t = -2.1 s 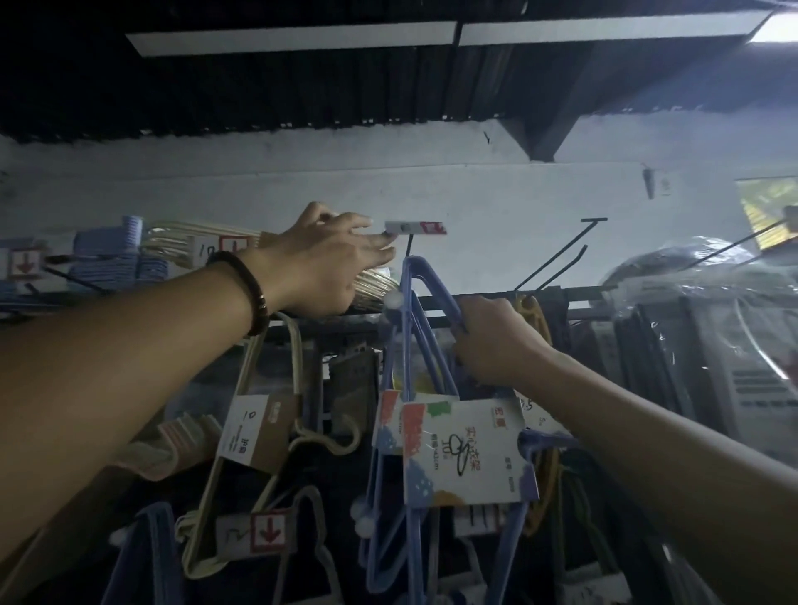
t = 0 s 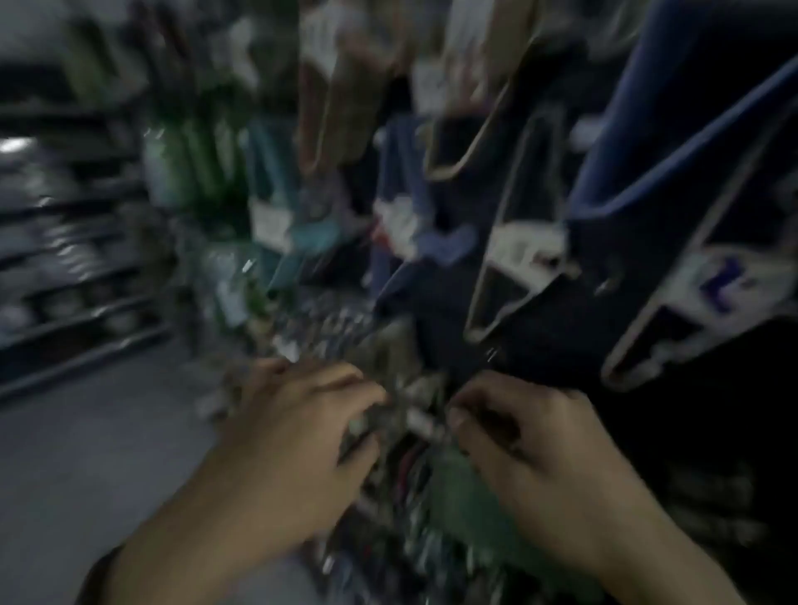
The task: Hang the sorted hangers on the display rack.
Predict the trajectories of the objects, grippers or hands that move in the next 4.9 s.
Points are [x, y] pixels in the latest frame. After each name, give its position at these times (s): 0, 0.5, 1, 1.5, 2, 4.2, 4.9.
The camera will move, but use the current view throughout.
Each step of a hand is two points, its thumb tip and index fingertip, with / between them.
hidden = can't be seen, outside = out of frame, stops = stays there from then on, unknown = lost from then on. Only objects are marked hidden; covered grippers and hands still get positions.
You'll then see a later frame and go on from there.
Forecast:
left hand: [392, 436]/[390, 413] outside outside outside outside outside unknown
right hand: [448, 428]/[460, 441] outside outside outside outside unknown

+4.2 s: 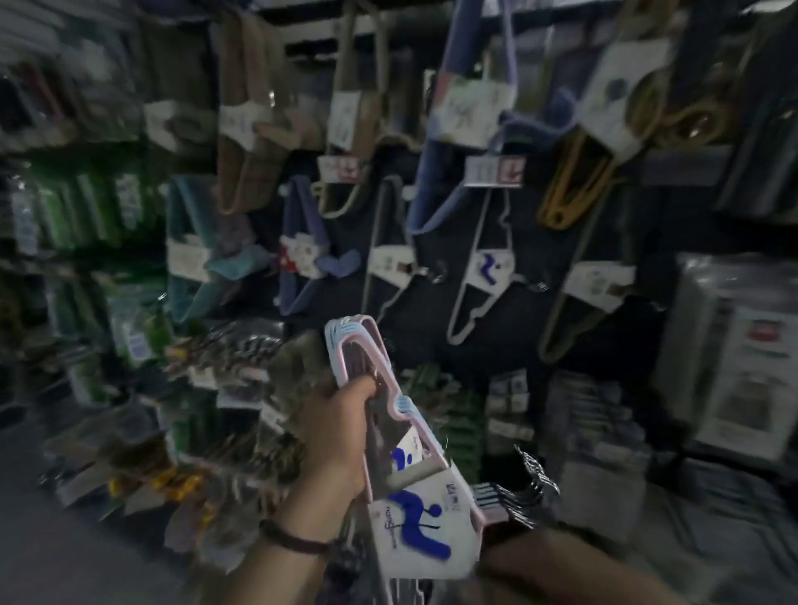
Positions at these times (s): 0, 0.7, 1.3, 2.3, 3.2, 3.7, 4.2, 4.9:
pink and blue hanger pack: [424, 524] [507, 398] [490, 348] [495, 310] [486, 275] [478, 255] stops
pink and blue hanger pack: [407, 455] [502, 345] [368, 339] [369, 304] [397, 325] [413, 333] [473, 328] [482, 304]
price tag marked 11: [494, 171] [494, 171] [494, 171] [493, 146] stops
left hand: [379, 391]/[385, 384] [510, 222]/[508, 264] [443, 228]/[451, 216] [444, 203]/[477, 144] [451, 205]/[470, 141] [460, 203]/[469, 134] [449, 176]/[474, 118] [455, 199]/[476, 116]
right hand: [509, 486]/[518, 433] [514, 322]/[517, 316] [509, 270]/[507, 262] [508, 244]/[509, 226] [500, 232]/[514, 224] [433, 295]/[440, 284] [494, 261]/[488, 251] [510, 251]/[503, 230]

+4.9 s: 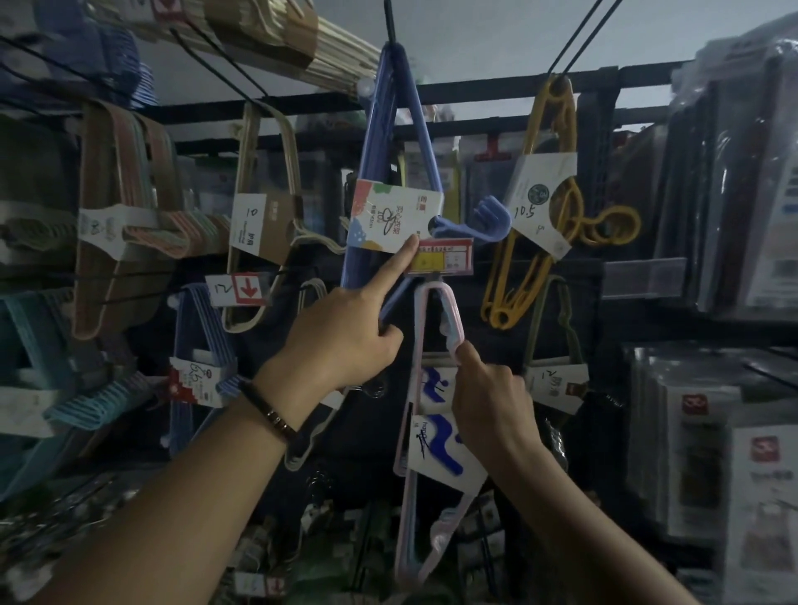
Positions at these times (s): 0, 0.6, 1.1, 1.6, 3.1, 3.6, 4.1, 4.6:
pink and blue hanger pack: [445, 449] [456, 404] [454, 415] stops
price tag marked 11: [440, 257] [439, 259] [436, 288] stops
left hand: [398, 322]/[416, 229] [418, 341]/[413, 241] [303, 599]/outside unknown
right hand: [469, 374]/[457, 349] [453, 362]/[460, 346] [359, 526]/[381, 535] outside outside outside outside outside

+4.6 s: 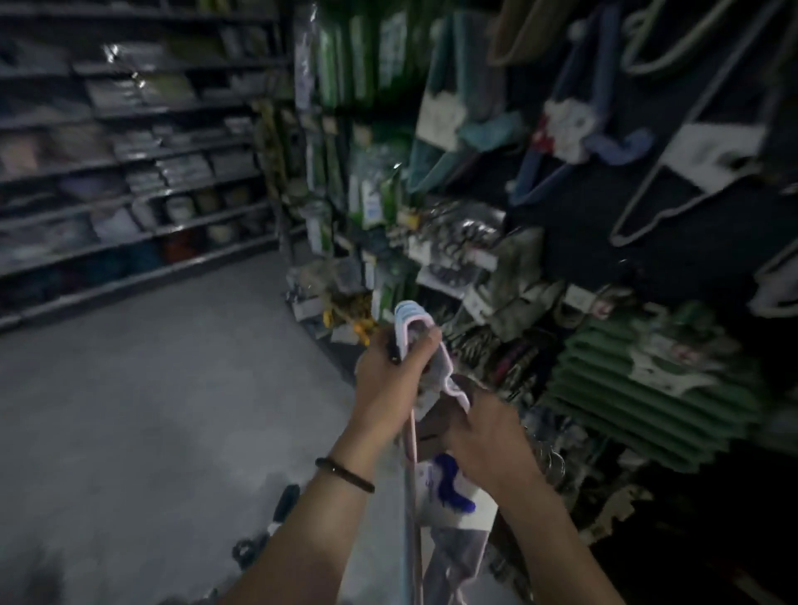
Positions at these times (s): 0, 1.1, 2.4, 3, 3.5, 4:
pink and blue hanger pack: [451, 489] outside outside outside outside outside
pink and blue hanger pack: hidden outside [773, 191] outside outside outside
left hand: [433, 327]/[429, 329] outside outside outside outside outside
right hand: [452, 406]/[443, 400] outside outside outside outside outside

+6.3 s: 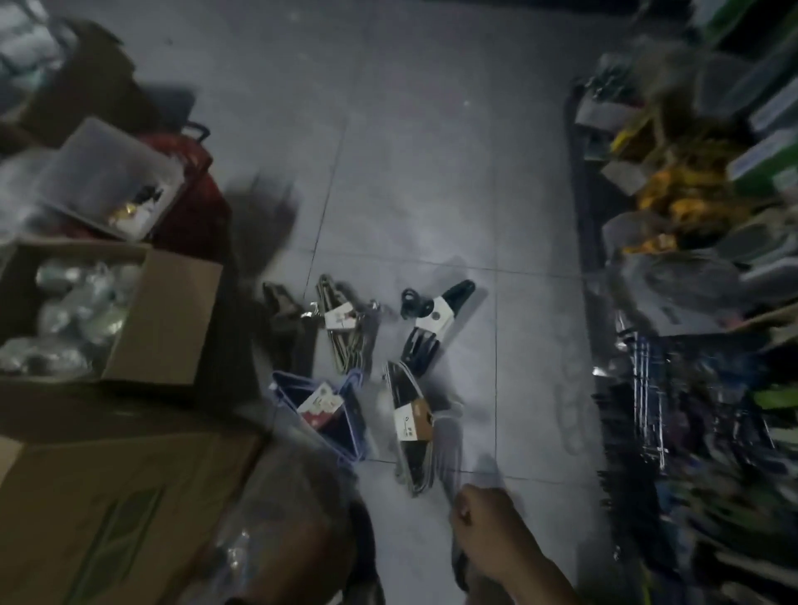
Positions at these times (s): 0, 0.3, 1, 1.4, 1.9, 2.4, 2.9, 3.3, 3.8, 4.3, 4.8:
gray hanger pack with brown and white label: [413, 422] [413, 422] [415, 424] [421, 430] [439, 401] [716, 450] hidden hidden hidden hidden hidden
gray hanger packs with brown and white labels: hidden hidden hidden [412, 395] [406, 415] [510, 415] hidden hidden hidden hidden hidden
left hand: [349, 602]/outside [410, 467]/[408, 467] [399, 400]/[396, 404] [401, 406]/[399, 404] [426, 328]/[412, 318] [780, 92]/[734, 37] unknown
right hand: [445, 508]/[450, 513] [442, 433]/[448, 429] [415, 395]/[419, 393] [424, 400]/[430, 399] [449, 357]/[455, 353] outside unknown

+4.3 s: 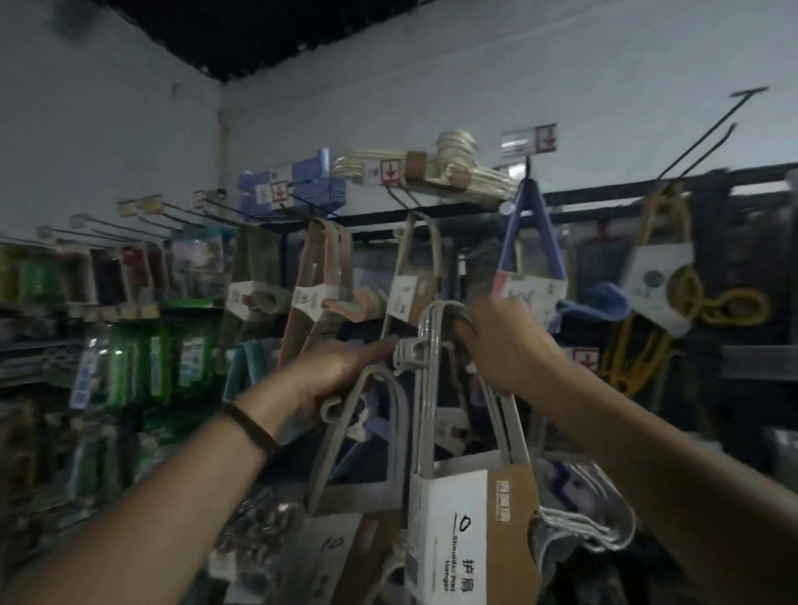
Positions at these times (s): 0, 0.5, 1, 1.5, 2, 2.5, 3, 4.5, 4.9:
gray hanger pack with brown and white label: [480, 534] [494, 399] [435, 350] [394, 317] [400, 300] [393, 297] [406, 300] [402, 293] [406, 289]
gray hanger packs with brown and white labels: [343, 555] [345, 430] [282, 363] [288, 338] [278, 320] [279, 324] [291, 324] [315, 333] [312, 335]
price tag marked 10: [382, 171] [382, 171] [382, 171] [375, 165] [367, 160] [370, 159] [370, 159] [371, 159] [376, 177]
left hand: [404, 331]/[387, 363] [421, 266]/[408, 283] [359, 223]/[376, 204] [343, 200]/[364, 168] [345, 199]/[368, 166] [346, 197]/[366, 161] [348, 196]/[366, 160] [365, 204]/[348, 161] [354, 190]/[333, 167]
right hand: [454, 318]/[469, 337] [471, 238]/[482, 247] [423, 226]/[424, 222] [401, 194]/[408, 190] [406, 192]/[405, 184] [409, 205]/[413, 173] [419, 215]/[416, 213] [420, 245]/[423, 242] [415, 237]/[422, 241]

